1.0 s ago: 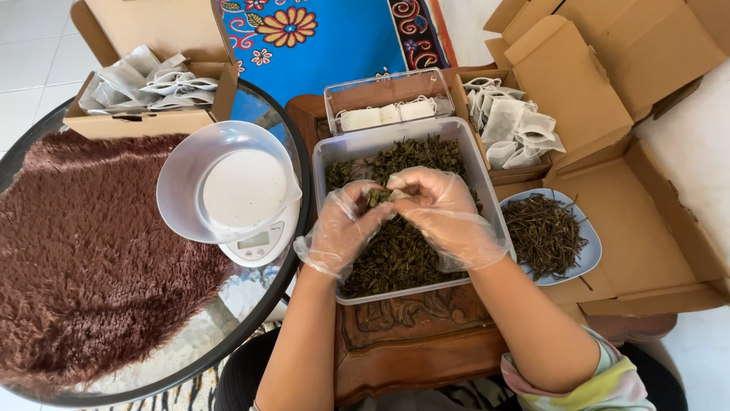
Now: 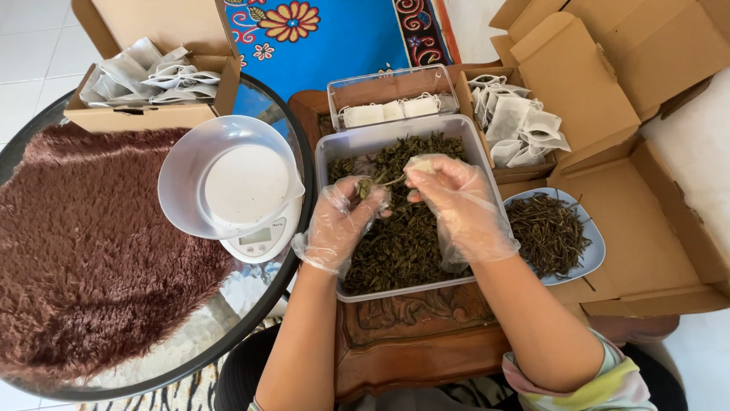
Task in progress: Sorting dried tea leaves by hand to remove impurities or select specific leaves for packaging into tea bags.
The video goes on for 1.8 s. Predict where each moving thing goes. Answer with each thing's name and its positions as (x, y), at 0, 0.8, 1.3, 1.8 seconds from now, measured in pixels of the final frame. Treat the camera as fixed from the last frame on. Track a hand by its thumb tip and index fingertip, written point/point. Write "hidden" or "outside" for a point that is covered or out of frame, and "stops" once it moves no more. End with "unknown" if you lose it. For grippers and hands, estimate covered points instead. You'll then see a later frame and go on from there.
small clump of dried tea leaves: (365, 187) (350, 189) (354, 191) hidden
thin tea stem: (395, 180) (414, 166) hidden hidden
left hand: (383, 193)/(382, 186) (374, 194)/(370, 172) (366, 200)/(377, 169) (372, 205)/(386, 176)
right hand: (411, 176)/(409, 172) (425, 161)/(426, 156) (435, 158)/(434, 152) (447, 153)/(439, 144)

